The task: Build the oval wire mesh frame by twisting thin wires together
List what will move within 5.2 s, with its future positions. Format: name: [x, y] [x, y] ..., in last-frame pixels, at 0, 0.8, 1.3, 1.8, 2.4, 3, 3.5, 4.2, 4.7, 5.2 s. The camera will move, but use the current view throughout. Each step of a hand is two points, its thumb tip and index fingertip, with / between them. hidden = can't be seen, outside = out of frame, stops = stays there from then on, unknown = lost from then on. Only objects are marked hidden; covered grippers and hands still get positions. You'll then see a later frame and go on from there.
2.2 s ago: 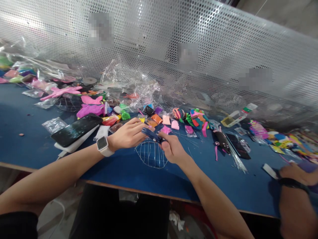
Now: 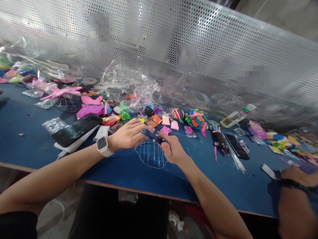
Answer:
dark blue-handled pliers: [156, 138] [156, 139] [156, 139] [161, 143] [175, 124] [173, 124] [177, 126] stops
thin wire strand: [143, 131] [143, 131] [143, 131] [148, 135] [148, 119] [147, 121] [152, 133] [154, 132] [154, 128] [154, 126]
left hand: [147, 136]/[150, 136] [147, 135]/[151, 135] [147, 135]/[152, 134] [145, 137]/[149, 136] [142, 120]/[144, 121] [145, 125]/[148, 124] [150, 135]/[153, 135] [148, 133]/[152, 132] [146, 129]/[153, 126] [144, 126]/[152, 124]
right hand: [159, 143]/[156, 144] [159, 144]/[153, 143] [159, 144]/[155, 145] [162, 151]/[151, 140] [170, 126]/[171, 118] [169, 124]/[174, 122] [153, 136]/[153, 134] [157, 134]/[155, 134] [162, 131]/[156, 126] [162, 130]/[154, 128]

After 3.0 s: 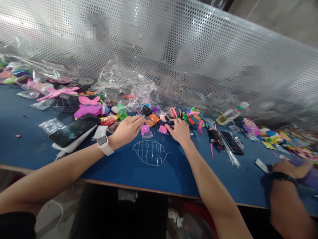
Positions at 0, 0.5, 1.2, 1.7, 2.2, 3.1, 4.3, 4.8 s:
thin wire strand: [145, 120] [150, 132] [151, 130] [152, 127] [151, 125] [151, 127] stops
left hand: [143, 123]/[146, 122] [148, 134]/[151, 134] [146, 131]/[150, 130] [144, 128]/[151, 124] [142, 124]/[149, 122] [145, 127]/[150, 125] [146, 127]/[150, 126] [143, 127]/[147, 128]
right hand: [167, 123]/[171, 120] [151, 134]/[151, 132] [155, 132]/[153, 132] [160, 130]/[153, 124] [160, 128]/[151, 127] [154, 130]/[151, 130] [156, 127]/[154, 131] [153, 130]/[152, 133]

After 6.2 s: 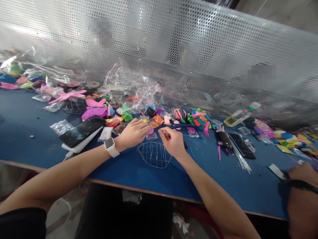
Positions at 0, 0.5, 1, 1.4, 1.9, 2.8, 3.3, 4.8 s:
thin wire strand: [156, 129] [155, 129] [156, 127] [157, 125] [153, 124] [152, 122] [157, 130] [157, 115]
left hand: [150, 130]/[152, 129] [148, 128]/[151, 129] [149, 128]/[152, 128] [149, 128]/[151, 129] [147, 129]/[151, 130] [145, 125]/[143, 128] [150, 134]/[152, 133] [153, 147]/[156, 141]
right hand: [159, 131]/[158, 135] [159, 131]/[157, 134] [161, 127]/[160, 132] [167, 122]/[165, 128] [210, 142]/[195, 144] [166, 128]/[163, 128] [165, 133]/[161, 133] [167, 124]/[162, 124]

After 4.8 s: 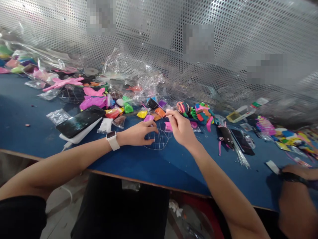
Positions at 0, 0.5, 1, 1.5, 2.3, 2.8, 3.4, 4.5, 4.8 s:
thin wire strand: [160, 107] [165, 132] [163, 129] [158, 141] [166, 139] [160, 142] [160, 143] [158, 145] [157, 145]
left hand: [154, 140]/[158, 134] [150, 141]/[157, 133] [149, 125]/[152, 126] [151, 129]/[150, 132] [153, 128]/[150, 131] [157, 140]/[159, 127] [158, 143]/[158, 132] [155, 149]/[161, 133] [155, 149]/[161, 133]
right hand: [170, 117]/[164, 117] [176, 130]/[173, 134] [173, 130]/[169, 131] [158, 147]/[155, 141] [173, 133]/[188, 141] [167, 140]/[176, 146] [167, 143]/[179, 146] [166, 146]/[165, 148] [164, 146]/[164, 150]

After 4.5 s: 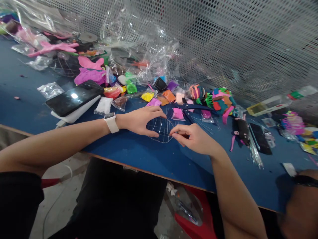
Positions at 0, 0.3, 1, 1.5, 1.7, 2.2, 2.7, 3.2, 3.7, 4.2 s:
thin wire strand: [162, 133] [161, 133] [161, 131] [160, 131] [158, 130] [156, 128] [158, 128] [155, 127] stops
left hand: [159, 137]/[167, 120] [159, 137]/[167, 120] [159, 138]/[168, 119] [159, 138]/[168, 117] [160, 133]/[166, 116] [152, 115]/[153, 113] [154, 125]/[151, 128] [142, 120]/[140, 124] [135, 123]/[136, 126] [142, 125]/[142, 130]
right hand: [171, 135]/[170, 137] [169, 135]/[168, 139] [172, 131]/[170, 134] [170, 131]/[167, 135] [170, 131]/[167, 135] [169, 131]/[166, 135] [168, 131]/[165, 134] [170, 131]/[166, 135] [174, 131]/[168, 134] [171, 132]/[164, 133]

